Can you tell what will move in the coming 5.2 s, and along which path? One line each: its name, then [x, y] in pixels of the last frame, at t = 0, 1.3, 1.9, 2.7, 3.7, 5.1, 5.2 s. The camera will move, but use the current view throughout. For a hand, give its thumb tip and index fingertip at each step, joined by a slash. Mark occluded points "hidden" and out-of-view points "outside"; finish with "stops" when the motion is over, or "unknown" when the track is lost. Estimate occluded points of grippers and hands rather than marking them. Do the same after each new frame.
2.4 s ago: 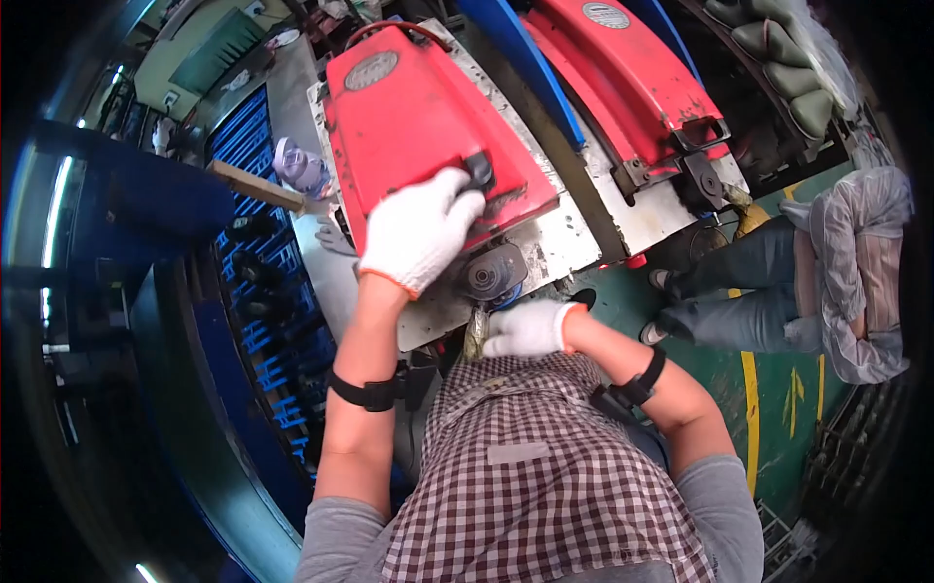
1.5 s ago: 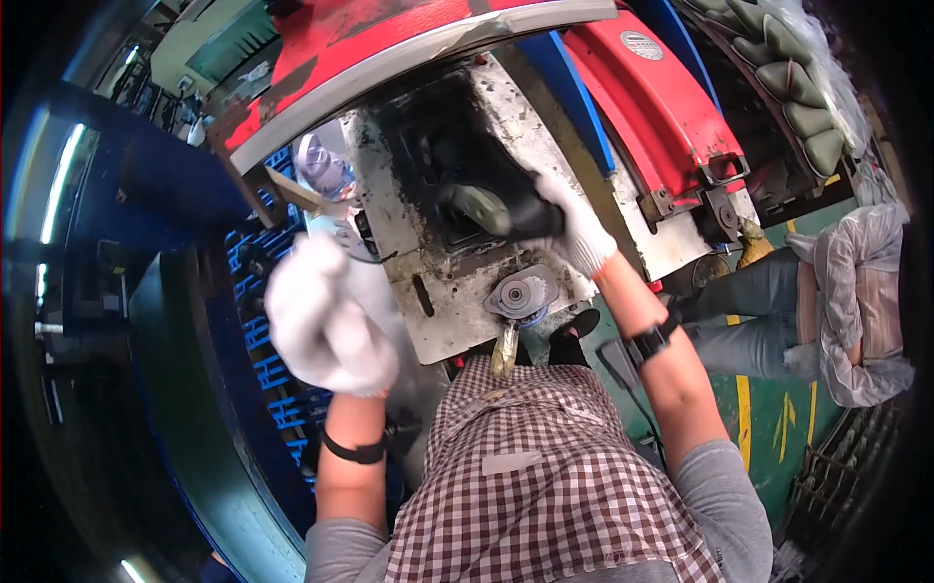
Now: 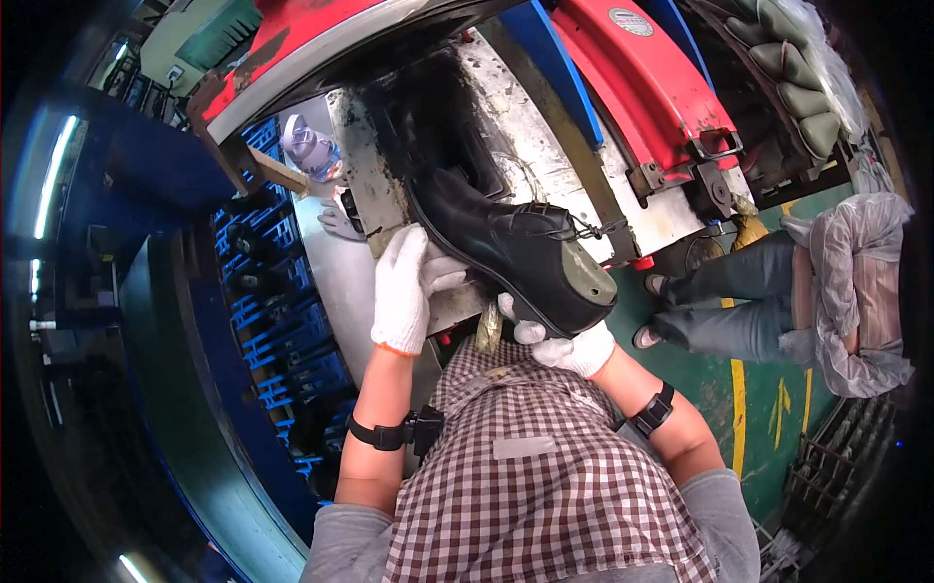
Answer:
red press lid with black handle: [343, 36] [343, 36] [343, 36] [343, 36] [387, 19] [442, 134] [442, 129]
tape-wrapped locking lever: [489, 329] [489, 329] [489, 329] [489, 329] [489, 329] [519, 341] [535, 335]
black leather shoe on last: [511, 251] [275, 319] stops
black leather shoe on last: hidden [307, 417] [314, 411] [425, 120] [437, 130] hidden hidden
left hand: [418, 230]/[436, 223] [311, 352]/[288, 356] [301, 401]/[309, 392] [289, 248]/[237, 223] outside [500, 229]/[484, 220] [497, 229]/[483, 217]
right hand: [565, 263]/[510, 267] [486, 279]/[473, 261] [481, 279]/[470, 262] [430, 169]/[435, 129] [445, 197]/[436, 149] [502, 315]/[487, 325] [516, 311]/[503, 322]

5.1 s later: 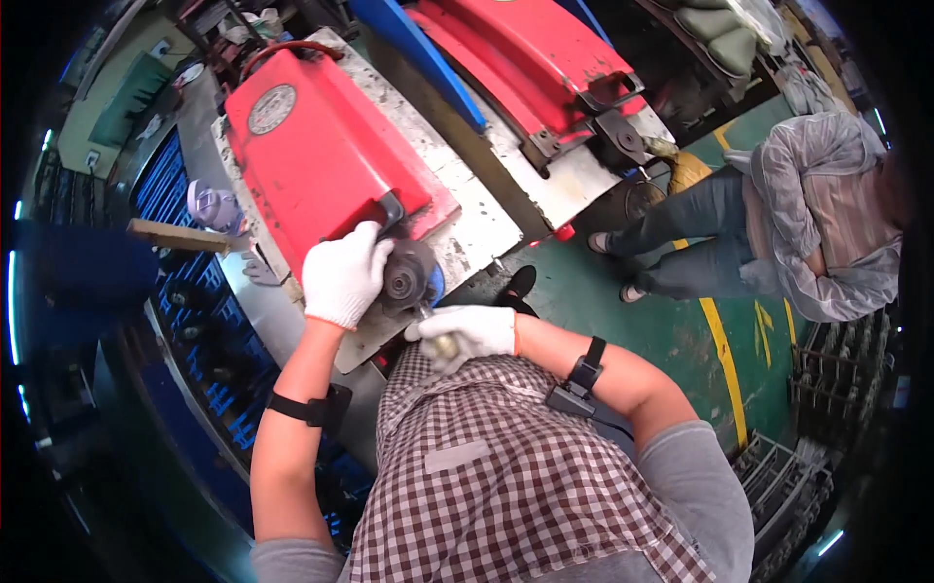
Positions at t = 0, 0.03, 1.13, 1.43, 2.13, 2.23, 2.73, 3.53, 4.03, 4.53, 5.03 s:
red press lid with black handle: [324, 163] [323, 158] [320, 143] stops
red press lid with black handle: [528, 58] [528, 58] [504, 54] [527, 26] outside stops
tape-wrapped locking lever: [441, 343] [454, 333] hidden hidden [468, 254] stops
tape-wrapped locking lever: [660, 149] [660, 149] [618, 173] stops
black leather shoe on last: hidden hidden hidden hidden [517, 125] [497, 154] [454, 196] [307, 372] [245, 403] [235, 405] hidden
black leather shoe on last: hidden hidden hidden hidden hidden hidden hidden hidden hidden [304, 507] [319, 486]
left hand: [392, 242]/[376, 237] [390, 242]/[375, 234] [588, 115]/[601, 89] [601, 13]/outside [410, 52]/[392, 61] [403, 80]/[403, 84] [348, 161]/[354, 153] [290, 391]/[293, 373] [243, 404]/[236, 418] [297, 494]/[316, 526] [312, 493]/[312, 484]
right hand: [420, 322]/[411, 333] [431, 314]/[425, 327] [612, 171]/[614, 163] [530, 103]/[542, 81] [575, 111]/[539, 111] [568, 138]/[528, 141] [511, 197]/[465, 220] [382, 307]/[359, 274] [423, 285]/[400, 263] [424, 277]/[399, 258] [405, 288]/[391, 266]

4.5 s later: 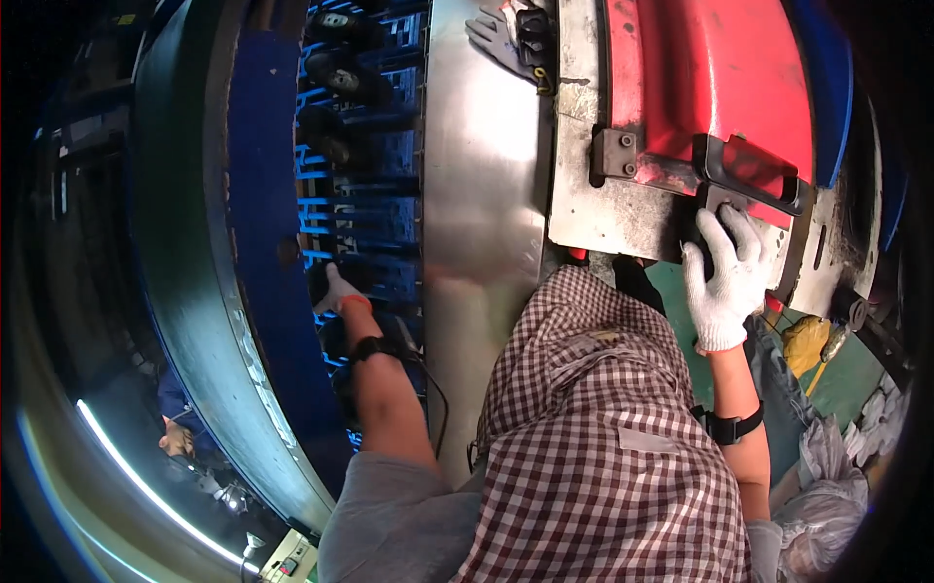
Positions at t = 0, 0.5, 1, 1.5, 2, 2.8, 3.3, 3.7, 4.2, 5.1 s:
red press lid with black handle: hidden hidden hidden hidden hidden hidden hidden hidden [859, 158] [882, 183]
tape-wrapped locking lever: [835, 343] [835, 343] [835, 343] [835, 343] [835, 343] [835, 343] [835, 343] [835, 343] [824, 363] [854, 354]
black leather shoe on last: [324, 284] [360, 281] [768, 200] [896, 214] [868, 163] [870, 165] [867, 169] hidden hidden hidden
left hand: [327, 269]/[320, 308] [348, 286]/[353, 273] [703, 296]/[684, 190] unknown
right hand: [694, 247]/[702, 213] [687, 251]/[700, 222] [745, 357]/[801, 232] [882, 239]/[899, 222] [852, 204]/[866, 178] [853, 205]/[865, 183] [851, 205]/[865, 180] [858, 300]/[868, 299] [816, 335]/[800, 329] [689, 381]/[683, 375]

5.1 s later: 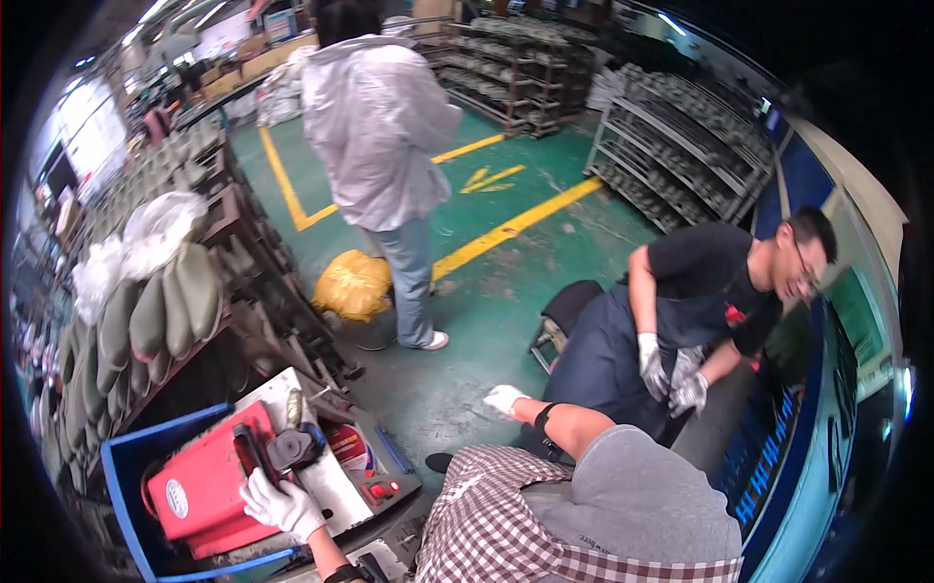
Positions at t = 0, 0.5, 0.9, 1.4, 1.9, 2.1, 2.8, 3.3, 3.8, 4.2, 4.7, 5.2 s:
left hand: [281, 485]/[254, 469] [321, 554]/[300, 550] outside outside outside outside outside outside outside outside outside outside
right hand: [481, 403]/[485, 405] [503, 422]/[507, 422] outside/[393, 579] outside outside outside outside outside outside outside outside outside

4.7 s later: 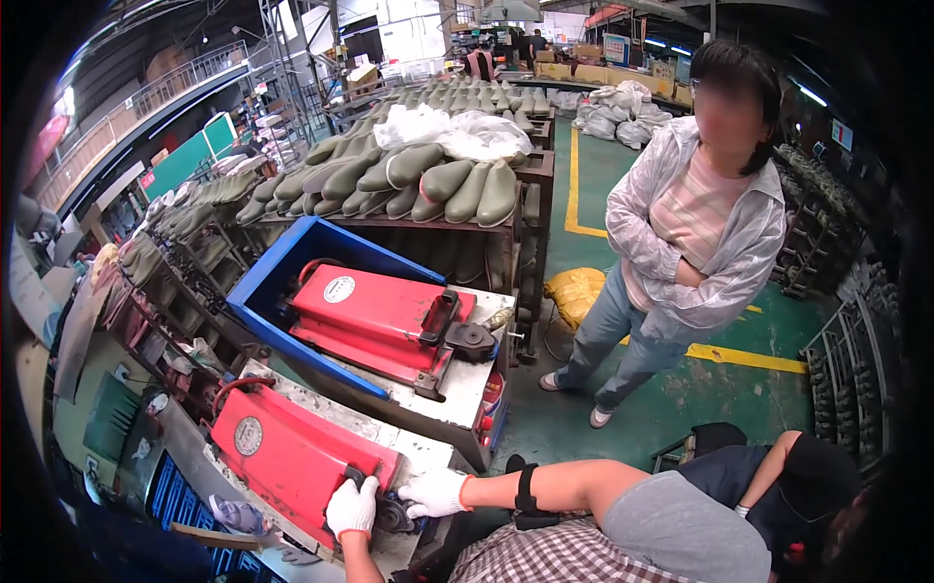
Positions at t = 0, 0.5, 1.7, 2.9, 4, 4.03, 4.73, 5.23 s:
red press lid with black handle: [299, 459] [299, 459] [299, 459] [299, 459] [230, 414] [226, 415] [222, 448] [222, 448]
black leather shoe on last: hidden hidden hidden hidden [309, 466] [307, 465] [358, 498] [366, 512]
left hand: [373, 478]/[363, 492] [367, 479]/[352, 485] [373, 478]/[349, 480] [369, 480]/[351, 482] [224, 468]/[193, 449] [218, 466]/[188, 447] [324, 541]/[332, 527] [334, 547]/[331, 534]
right hand: [410, 513]/[411, 497] [400, 518]/[399, 500] [403, 517]/[400, 499] [399, 526]/[409, 522] [331, 497]/[314, 461] [329, 505]/[307, 464] [383, 463]/[354, 498] [389, 484]/[361, 523]

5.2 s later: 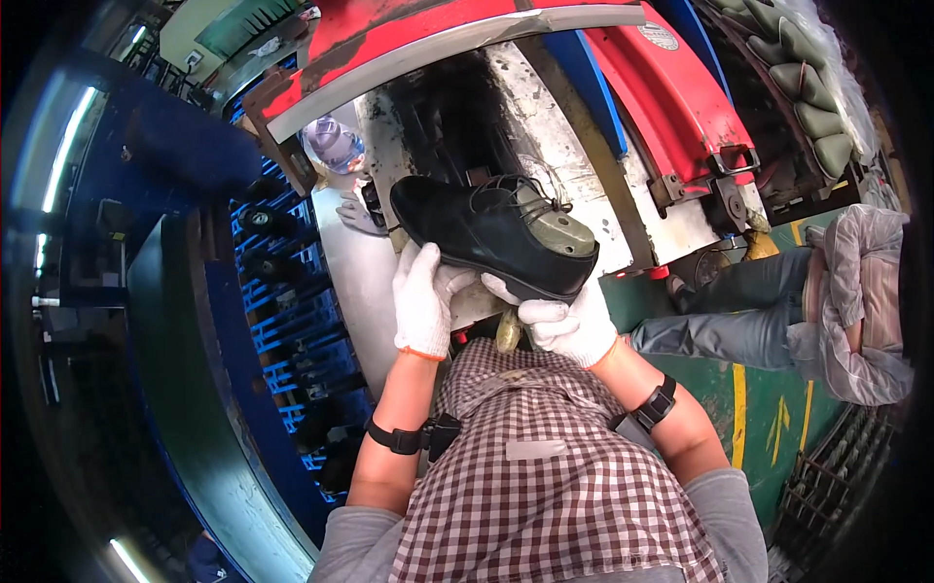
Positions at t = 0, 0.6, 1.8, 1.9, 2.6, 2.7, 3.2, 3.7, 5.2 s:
red press lid with black handle: [423, 29] [423, 29] [423, 29] [423, 29] [423, 29] [423, 29] [423, 29] [423, 29] [480, 122]
black leather shoe on last: [496, 236] [399, 289] [285, 309] [285, 309] hidden hidden hidden hidden hidden
black leather shoe on last: hidden [305, 412] [322, 417] [323, 417] [367, 284] [391, 232] [477, 116] [471, 119] hidden
left hand: [430, 246]/[437, 227] [377, 315]/[396, 281] [312, 419]/[319, 427] [308, 418]/[319, 420] [364, 337]/[371, 293] [381, 285]/[376, 251] [299, 241]/[226, 210] outside [531, 226]/[507, 217]
right hand: [570, 239]/[498, 248] [464, 300]/[455, 255] [509, 273]/[501, 258] [509, 272]/[501, 258] [416, 324]/[412, 263] [427, 287]/[428, 221] [464, 171]/[469, 134] [463, 186]/[464, 144] [621, 262]/[604, 265]

